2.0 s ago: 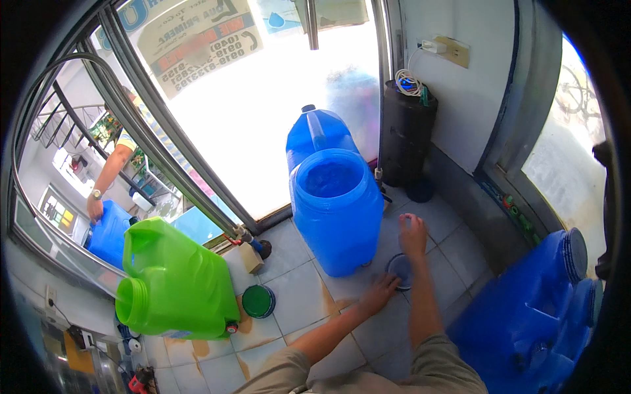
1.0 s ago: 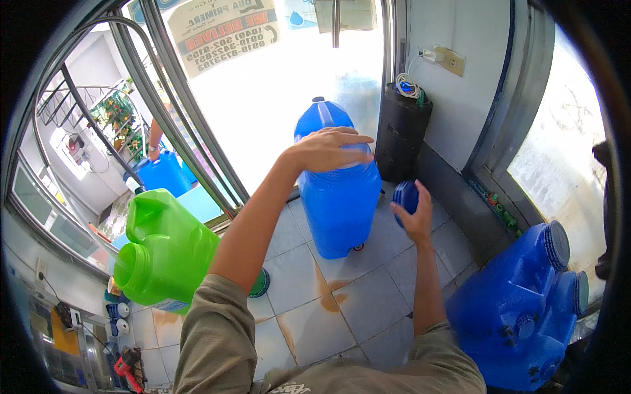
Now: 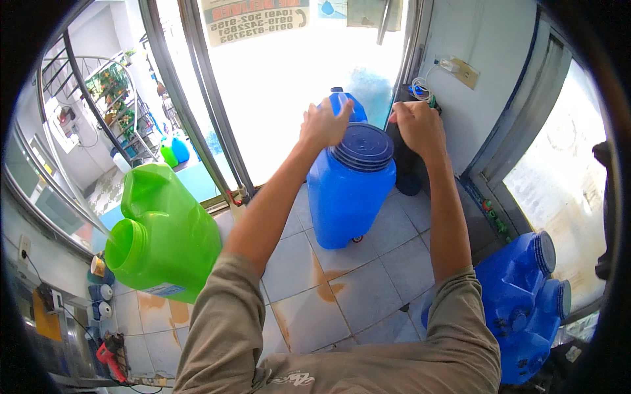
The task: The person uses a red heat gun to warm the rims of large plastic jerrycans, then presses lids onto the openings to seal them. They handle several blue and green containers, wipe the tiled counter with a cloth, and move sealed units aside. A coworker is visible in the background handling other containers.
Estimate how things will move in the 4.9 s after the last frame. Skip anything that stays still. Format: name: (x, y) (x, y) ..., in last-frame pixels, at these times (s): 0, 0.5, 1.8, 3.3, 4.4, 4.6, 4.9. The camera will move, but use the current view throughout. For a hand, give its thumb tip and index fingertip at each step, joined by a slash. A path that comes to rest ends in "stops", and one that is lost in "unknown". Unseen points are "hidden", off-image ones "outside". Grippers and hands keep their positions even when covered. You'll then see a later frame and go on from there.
bright blue jerrycan: (347, 187) (344, 190) (120, 333) (115, 314) stops
dark blue screw lid: (362, 146) (364, 150) (79, 342) (73, 336) stops
deep blue jerrycan with red tap: (503, 271) (503, 271) (503, 271) (363, 267) (326, 197) stops
dark blue screw lid: (544, 253) hidden hidden (351, 278) (325, 231) (332, 221) (344, 224)
left hand: (357, 100)/(337, 99) (389, 163)/(372, 127) (95, 362)/(76, 322) (325, 312)/(304, 260) (361, 267)/(309, 193) (362, 259)/(307, 189) (362, 255)/(306, 188)
right hand: (392, 109)/(394, 116) (348, 134)/(340, 114) (77, 309)/(86, 304) (383, 216)/(390, 217) (337, 258)/(327, 234) (341, 231)/(330, 203) (347, 246)/(325, 221)

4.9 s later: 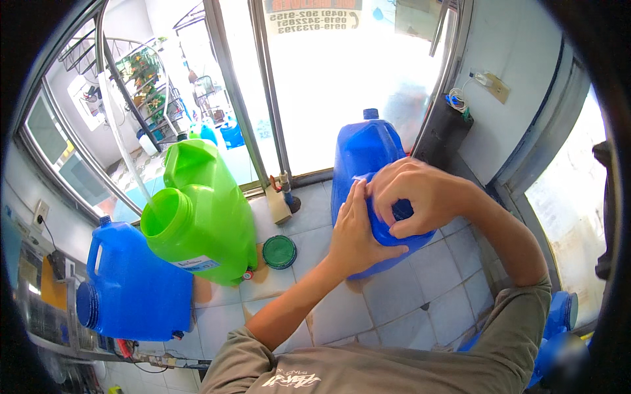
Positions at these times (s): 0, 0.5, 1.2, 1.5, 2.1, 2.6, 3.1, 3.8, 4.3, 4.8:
deep blue jerrycan with red tap: (373, 187) (381, 179) (371, 175) (372, 173) (381, 160) (378, 168) (382, 174) stops
dark blue screw lid: (399, 207) (414, 197) (407, 179) (458, 143) (419, 243) stops
translucent inner seal disc: hidden hidden hidden (412, 177) (410, 145) (408, 142) (441, 195) (420, 240) stops
grey-beige rag: hidden hidden hidden hidden hidden hidden hidden (432, 383) (446, 383) outside
left hand: (401, 244)/(357, 176) (407, 239)/(373, 174) (409, 228)/(377, 168) (405, 229)/(374, 165) (401, 194)/(382, 137) (402, 191)/(382, 136) (399, 191)/(372, 132) (347, 324)/(349, 297) (442, 390)/(453, 379) outside
right hand: (394, 231)/(375, 207) (415, 229)/(390, 198) (410, 213)/(395, 175) (451, 165)/(447, 131) (424, 164)/(426, 155) (412, 153)/(413, 155) (442, 207)/(442, 209) (435, 358)/(451, 361) outside (433, 393)/(448, 382)

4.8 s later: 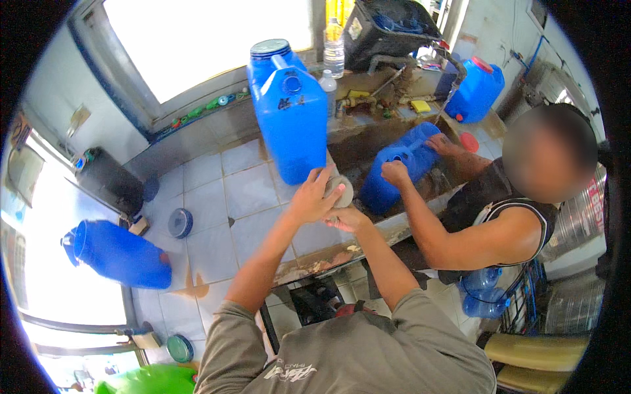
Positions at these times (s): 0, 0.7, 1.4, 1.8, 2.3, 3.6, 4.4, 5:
grey-beige rag: (339, 192) (354, 212) (358, 202) (362, 201) (313, 249) hidden hidden hidden
left hand: (335, 192)/(333, 168) (345, 213)/(367, 200) (354, 203)/(361, 192) (360, 207)/(358, 200) (304, 245)/(293, 234) outside outside unknown
right hand: (326, 215)/(319, 197) (341, 221)/(341, 214) (355, 206)/(364, 205) (364, 205)/(365, 198) (318, 268)/(312, 237) outside outside outside

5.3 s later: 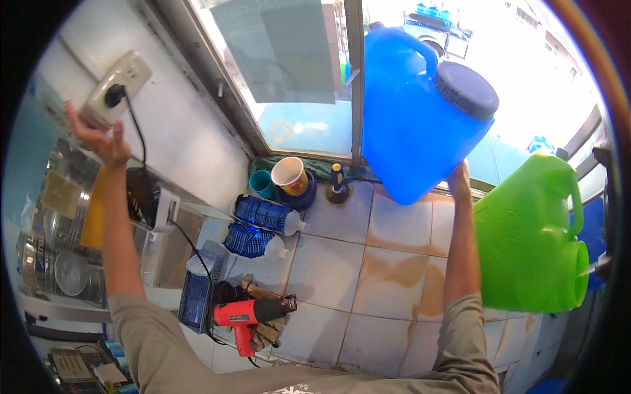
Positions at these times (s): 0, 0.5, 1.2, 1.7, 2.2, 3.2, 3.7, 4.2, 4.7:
bright blue jerrycan: (419, 118) (376, 100) (279, 101) stops
left hand: (120, 117)/(71, 110) (119, 115)/(71, 112) (136, 105)/(79, 108) (159, 101)/(89, 95) (97, 181)/(43, 172) outside outside outside outside/(422, 392)
right hand: (462, 157)/(449, 144) (412, 90)/(397, 93) (329, 101)/(316, 115) (392, 335)/(394, 331) outside/(432, 392) outside outside outside outside

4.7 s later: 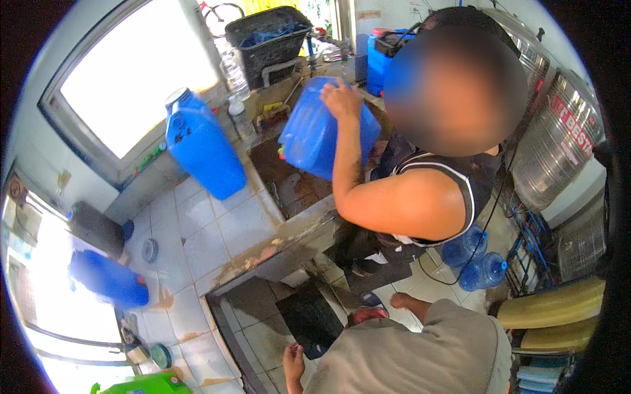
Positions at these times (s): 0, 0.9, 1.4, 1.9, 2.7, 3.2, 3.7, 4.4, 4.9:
blue jerrycan with teal lid: (204, 146) (204, 146) (204, 146) (204, 146) (204, 146) (204, 146) (208, 140) (154, 345) (177, 371)
left hand: (300, 347)/(297, 344) (211, 357)/(204, 352) (160, 300)/(159, 297) (151, 280)/(148, 278) (154, 262)/(148, 264) (160, 276)/(156, 274) (221, 347)/(219, 346) (238, 371)/(234, 371) (249, 383)/(243, 383)
right hand: (396, 309)/(398, 307) (130, 273)/(126, 266) (200, 282)/(195, 278) (198, 245)/(195, 242) (131, 241)/(130, 235) (118, 220)/(118, 207) (189, 95)/(213, 85) (97, 313)/(113, 298) (119, 383)/(128, 375)

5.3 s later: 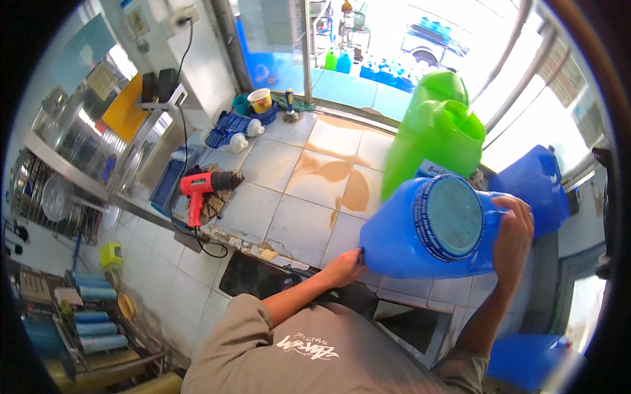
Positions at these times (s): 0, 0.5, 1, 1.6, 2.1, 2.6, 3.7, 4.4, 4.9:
blue jerrycan with teal lid: (434, 229) (421, 235) stops
dark purple cloth: (194, 172) (194, 172) (201, 181) (186, 181) (199, 196) (185, 211) (183, 214) (195, 177) (212, 190)
red heat gun: (202, 183) (202, 183) (202, 183) (202, 183) (202, 183) (202, 183) (202, 183) (232, 194) (239, 202)
left hand: (363, 265)/(361, 252) (184, 202)/(180, 196) (201, 206)/(198, 193) (177, 174)/(181, 178) (185, 184)/(195, 192) (177, 231)/(198, 214) (192, 195)/(204, 189) (206, 184)/(202, 189) (229, 173)/(220, 172)
right hand: (510, 208)/(503, 208) (278, 242)/(279, 231) (217, 232)/(225, 211) (219, 213)/(224, 200) (206, 171)/(217, 176) (190, 179)/(202, 166) (169, 185)/(190, 158) (217, 225)/(235, 206) (235, 230)/(250, 210)

